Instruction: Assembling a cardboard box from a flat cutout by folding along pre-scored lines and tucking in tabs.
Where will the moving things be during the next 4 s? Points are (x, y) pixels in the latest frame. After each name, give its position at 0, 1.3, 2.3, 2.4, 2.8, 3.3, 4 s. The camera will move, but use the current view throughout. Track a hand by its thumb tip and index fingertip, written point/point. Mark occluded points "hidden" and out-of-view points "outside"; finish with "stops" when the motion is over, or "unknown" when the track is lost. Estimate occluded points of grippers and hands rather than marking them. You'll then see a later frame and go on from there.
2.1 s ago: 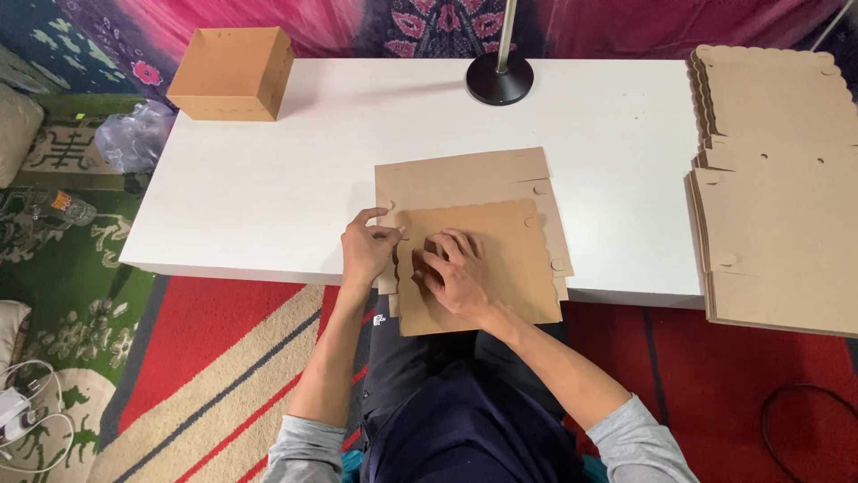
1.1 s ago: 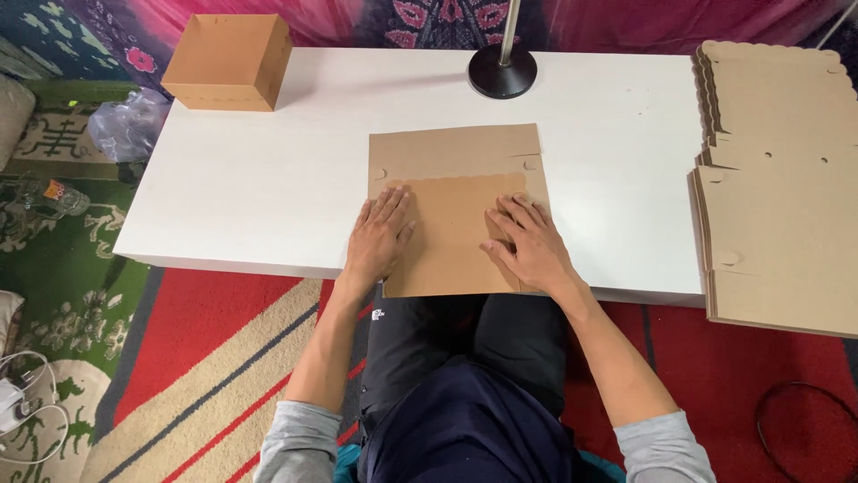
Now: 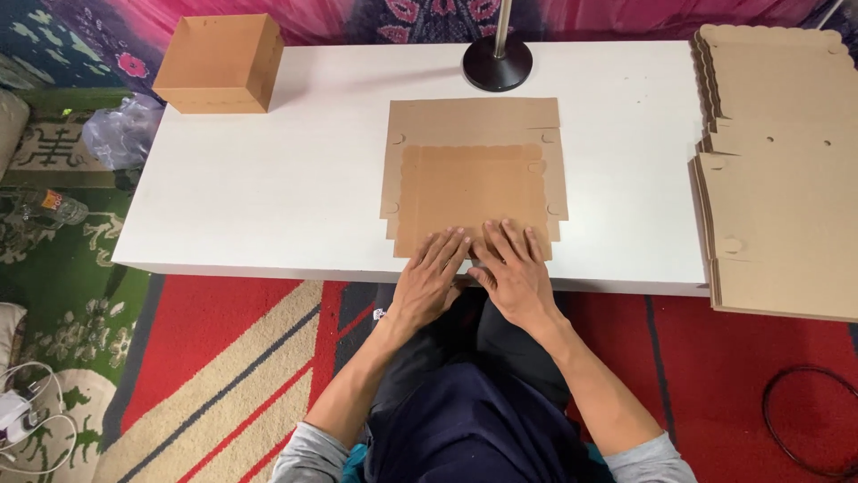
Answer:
left hand: (454, 285)/(469, 240) (430, 276)/(423, 256) (455, 281)/(442, 256) (440, 279)/(427, 256) (460, 280)/(446, 255) (462, 282)/(449, 257) (467, 282)/(466, 261)
right hand: (465, 269)/(472, 242) (521, 271)/(527, 255) (485, 276)/(493, 254) (499, 276)/(510, 254) (497, 273)/(506, 254) (494, 276)/(501, 256) (482, 274)/(485, 256)

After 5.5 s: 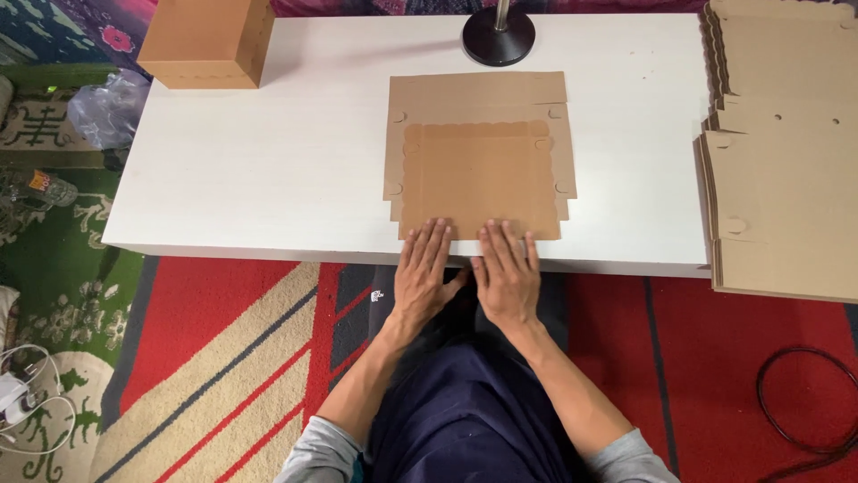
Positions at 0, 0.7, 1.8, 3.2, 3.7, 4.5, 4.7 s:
left hand: (465, 262)/(451, 228) (450, 261)/(429, 232) (465, 262)/(464, 230) (439, 259)/(415, 231) (417, 237)/(402, 228) (437, 195)/(406, 175) (442, 196)/(414, 178)
right hand: (471, 255)/(480, 229) (492, 255)/(512, 228) (454, 263)/(467, 233) (524, 246)/(537, 223) (539, 225)/(548, 222) (520, 180)/(545, 170) (515, 181)/(539, 173)

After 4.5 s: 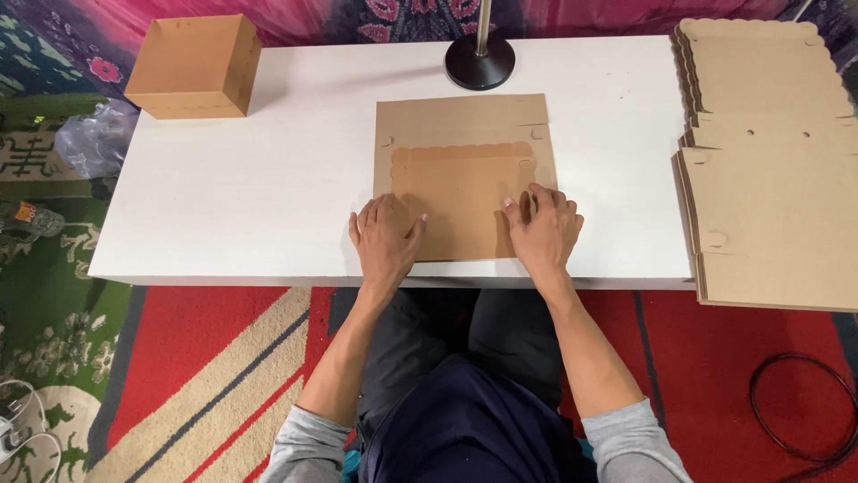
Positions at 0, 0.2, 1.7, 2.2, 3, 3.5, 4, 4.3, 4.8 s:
brown cardboard box cutout: (464, 178) (464, 180) (465, 177) (466, 224) (462, 232) stops
left hand: (426, 217)/(395, 198) (430, 218)/(402, 200) (423, 244)/(392, 219) (415, 291)/(399, 280) (389, 358)/(377, 332) (402, 385)/(386, 385) (407, 400)/(396, 396) (409, 397)/(397, 393) (397, 374)/(389, 375)
right hand: (507, 200)/(530, 189) (502, 201)/(525, 192) (522, 234)/(552, 214) (529, 286)/(551, 274) (555, 369)/(554, 338) (532, 395)/(548, 365) (536, 399)/(562, 385) (528, 399)/(545, 397) (529, 385)/(541, 376)

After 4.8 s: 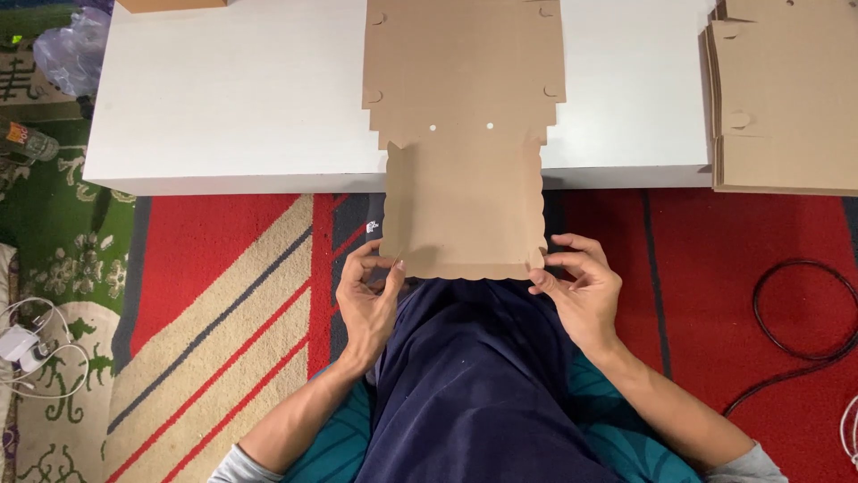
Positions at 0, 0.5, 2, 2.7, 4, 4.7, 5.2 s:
left hand: (399, 263)/(390, 265) (403, 239)/(372, 229) (522, 268)/(509, 243) (506, 260)/(499, 251) (513, 263)/(509, 259) (509, 263)/(504, 260) (509, 259)/(508, 249)
right hand: (531, 270)/(543, 262) (528, 244)/(544, 234) (517, 240)/(525, 248) (511, 249)/(517, 245) (509, 245)/(519, 243) (515, 248)/(516, 245) (507, 255)/(509, 249)

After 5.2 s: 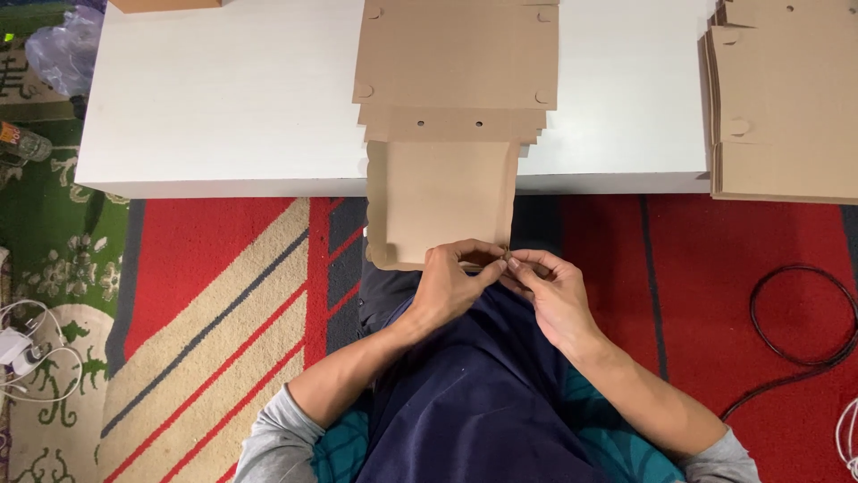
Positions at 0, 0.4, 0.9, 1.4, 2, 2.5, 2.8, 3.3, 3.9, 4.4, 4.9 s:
brown cardboard box cutout: (452, 115) (452, 116) (452, 116) (450, 116) (470, 113) (486, 120) (492, 125) (495, 126) stops
left hand: (506, 265)/(505, 254) (506, 262)/(504, 246) (499, 260)/(484, 232) (503, 261)/(499, 247) (395, 237)/(372, 226) (446, 263)/(445, 258) (456, 262)/(453, 272) (463, 269)/(462, 279) (473, 265)/(471, 277) (471, 261)/(474, 272) (474, 263)/(479, 275)
right hand: (504, 260)/(506, 254) (503, 261)/(506, 254) (505, 261)/(508, 253) (506, 260)/(508, 252) (544, 245)/(554, 245) (530, 253)/(562, 246) (456, 296)/(470, 281) (465, 280)/(471, 272) (483, 268)/(478, 267) (487, 268)/(485, 265) (488, 266)/(482, 276)

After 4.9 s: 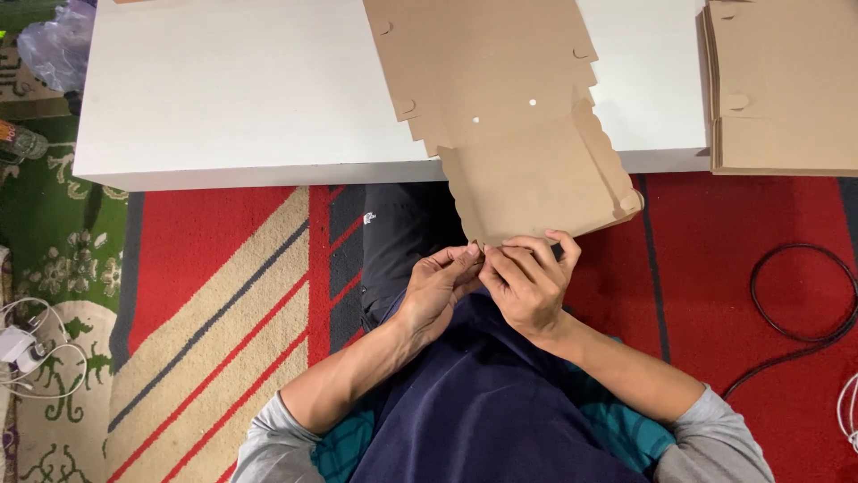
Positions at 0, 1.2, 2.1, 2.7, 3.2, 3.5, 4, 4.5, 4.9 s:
brown cardboard box cutout: (501, 105) (501, 101) (499, 103) (498, 107) (498, 117) (492, 128) (490, 128) (474, 144) (472, 148)
left hand: (477, 244)/(483, 256) (482, 254)/(481, 266) (488, 260)/(481, 266) (481, 262)/(478, 267) (483, 269)/(475, 277) (458, 278)/(452, 277) (447, 227)/(431, 215) (408, 210)/(402, 194) (405, 194)/(385, 183)
right hand: (492, 244)/(486, 254) (501, 257)/(487, 256) (494, 258)/(483, 256) (491, 259)/(479, 258) (484, 274)/(473, 272) (483, 272)/(475, 259) (550, 199)/(580, 171) (534, 226)/(560, 187) (545, 182)/(564, 174)

